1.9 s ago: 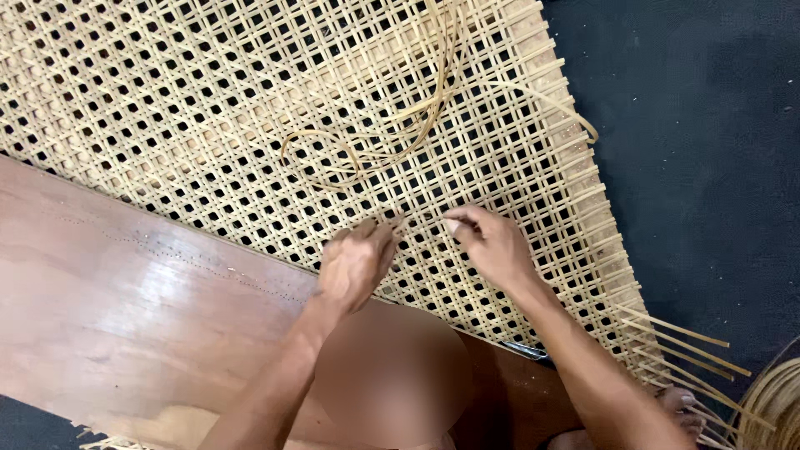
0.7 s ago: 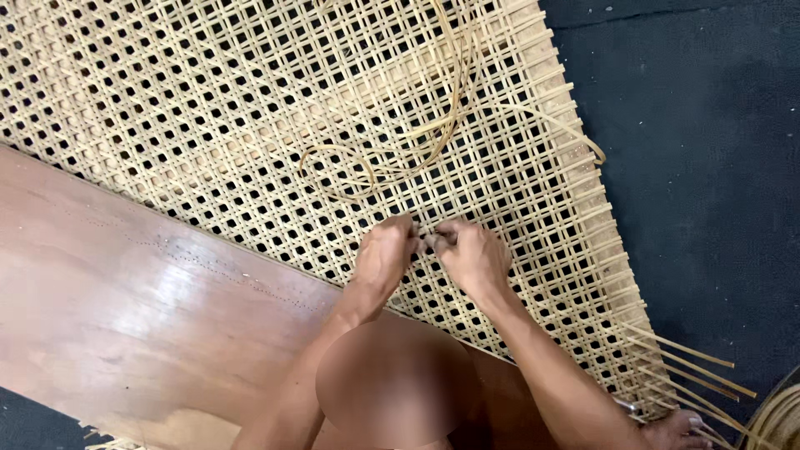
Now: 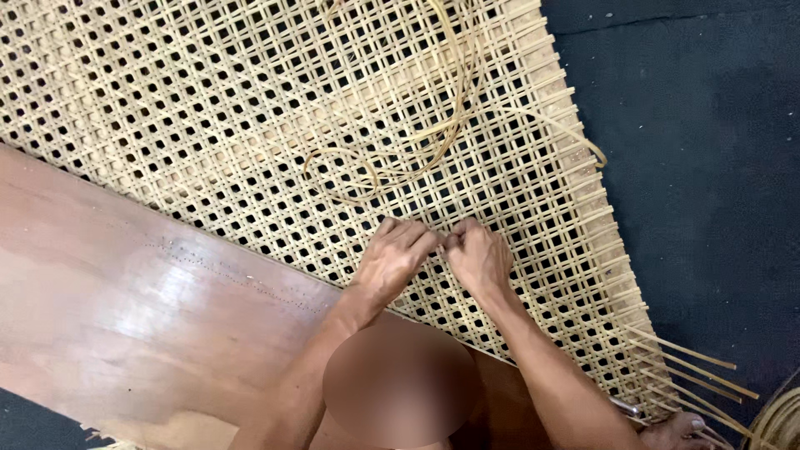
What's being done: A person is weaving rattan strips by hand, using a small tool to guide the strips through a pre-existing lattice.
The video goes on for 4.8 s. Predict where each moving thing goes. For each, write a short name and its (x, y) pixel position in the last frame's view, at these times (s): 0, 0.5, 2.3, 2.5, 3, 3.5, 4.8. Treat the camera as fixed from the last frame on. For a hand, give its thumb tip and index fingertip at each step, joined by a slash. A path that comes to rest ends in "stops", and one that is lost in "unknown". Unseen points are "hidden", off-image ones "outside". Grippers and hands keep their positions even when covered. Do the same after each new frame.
long thin rattan weaving strip: (442, 240) (459, 240) (564, 311) (608, 310) (437, 249) (440, 245) (457, 254)
left hand: (431, 244)/(435, 240) (373, 228)/(366, 211) (478, 262)/(482, 252) (551, 317)/(536, 319) (428, 272)/(420, 279) (432, 264)/(427, 273) (454, 273)/(450, 283)
right hand: (453, 241)/(450, 244) (527, 245)/(522, 242) (365, 414)/(359, 400) (693, 402)/(689, 388) (456, 258)/(452, 254) (467, 265)/(462, 245) (501, 277)/(487, 255)

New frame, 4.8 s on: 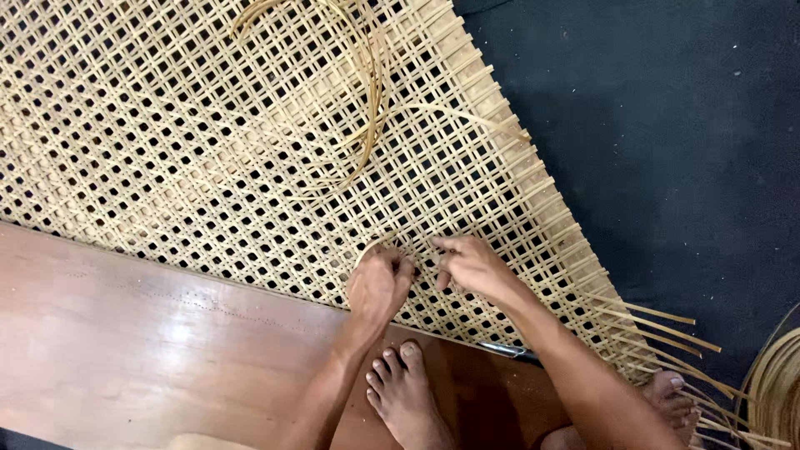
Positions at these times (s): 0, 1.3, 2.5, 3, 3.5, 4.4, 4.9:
long thin rattan weaving strip: (408, 247) (421, 245) (438, 252) (441, 257) (449, 247) (425, 240) (524, 271)
left hand: (409, 266)/(408, 276) (417, 260)/(408, 254) (431, 271)/(434, 254) (440, 266)/(432, 251) (451, 259)/(443, 249) (384, 252)/(374, 251) (394, 235)/(383, 240)
right hand: (447, 264)/(437, 244) (442, 250)/(445, 251) (468, 264)/(459, 250) (461, 263)/(458, 251) (463, 254)/(463, 256) (459, 245)/(473, 255) (621, 310)/(602, 291)

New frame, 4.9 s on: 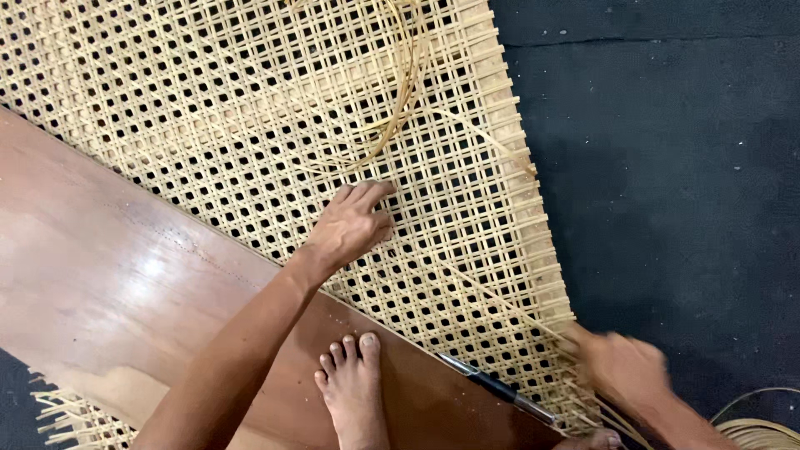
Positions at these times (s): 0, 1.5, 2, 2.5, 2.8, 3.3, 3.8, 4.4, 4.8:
long thin rattan weaving strip: (502, 300) (445, 280) (456, 278) (477, 286) (474, 291) (474, 290) (475, 292) (467, 280) (533, 315)
left hand: (392, 230)/(380, 232) (429, 290)/(426, 297) (437, 291)/(439, 286) (461, 300)/(459, 310) (455, 297)/(451, 308) (457, 293)/(450, 304) (464, 294)/(456, 291) (439, 303)/(433, 283) (506, 316)/(528, 299)
right hand: (583, 360)/(571, 337) (463, 300)/(464, 276) (475, 282)/(474, 284) (503, 295)/(490, 290) (494, 304)/(486, 284) (496, 304)/(486, 284) (490, 301)/(488, 284) (506, 291)/(504, 293) (548, 324)/(542, 321)

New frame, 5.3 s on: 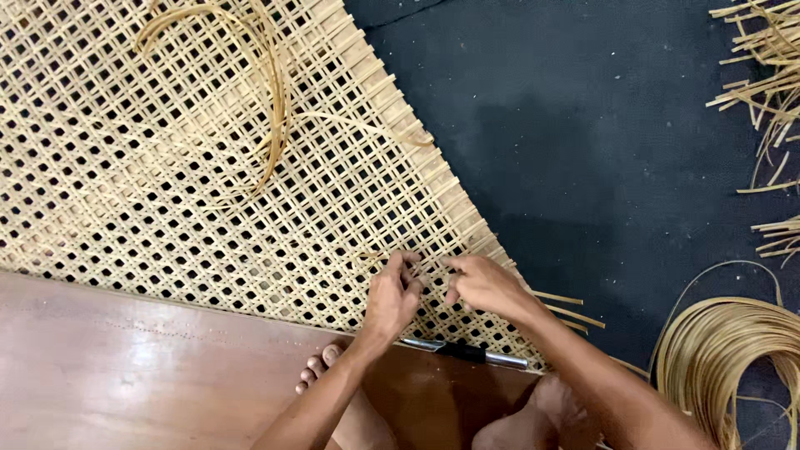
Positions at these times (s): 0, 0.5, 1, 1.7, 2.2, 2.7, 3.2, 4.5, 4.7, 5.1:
metal knife tool with black grip: (465, 352) (465, 352) (465, 352) (465, 352) (465, 352) (465, 352) (465, 352) (534, 251) (518, 255) (517, 266)
long thin rattan weaving strip: (425, 265) (437, 266) (440, 267) (435, 271) (459, 262) (423, 257) (493, 285) (458, 276) (454, 280) (469, 271)
left hand: (422, 285)/(421, 266) (436, 281)/(432, 263) (426, 280)/(425, 287) (428, 281)/(423, 285) (432, 270)/(432, 266) (389, 264)/(389, 256) (439, 278)/(443, 269) (449, 289)/(448, 302) (448, 287)/(444, 300) (473, 287)/(459, 268)
right hand: (458, 285)/(446, 265) (454, 275)/(450, 264) (459, 279)/(449, 265) (443, 273)/(448, 263) (483, 274)/(479, 278) (460, 265)/(463, 269) (570, 320)/(559, 317) (489, 260)/(497, 263) (484, 264)/(484, 261) (476, 273)/(481, 252)

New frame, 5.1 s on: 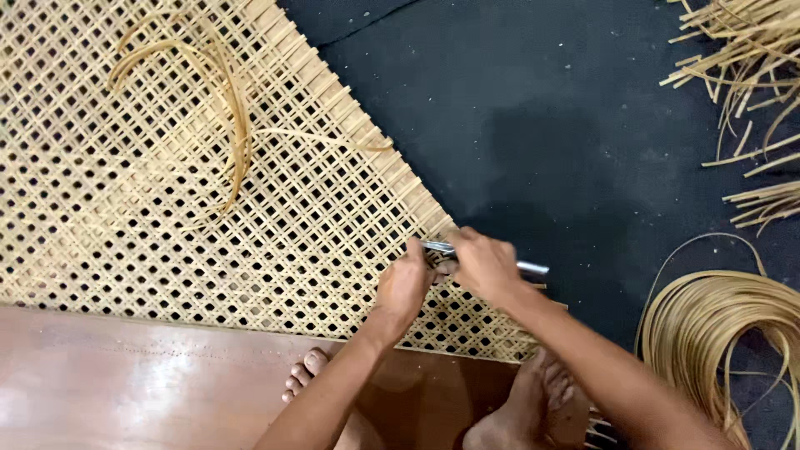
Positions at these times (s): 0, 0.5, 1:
metal knife tool with black grip: (485, 257) (563, 240) (564, 276)
long thin rattan weaving strip: (438, 266) (488, 257) (501, 281)
left hand: (442, 282)/(426, 264) (431, 270)/(426, 256) (455, 277)/(453, 273)
right hand: (446, 268)/(450, 247) (532, 253)/(534, 252) (537, 280)/(545, 282)

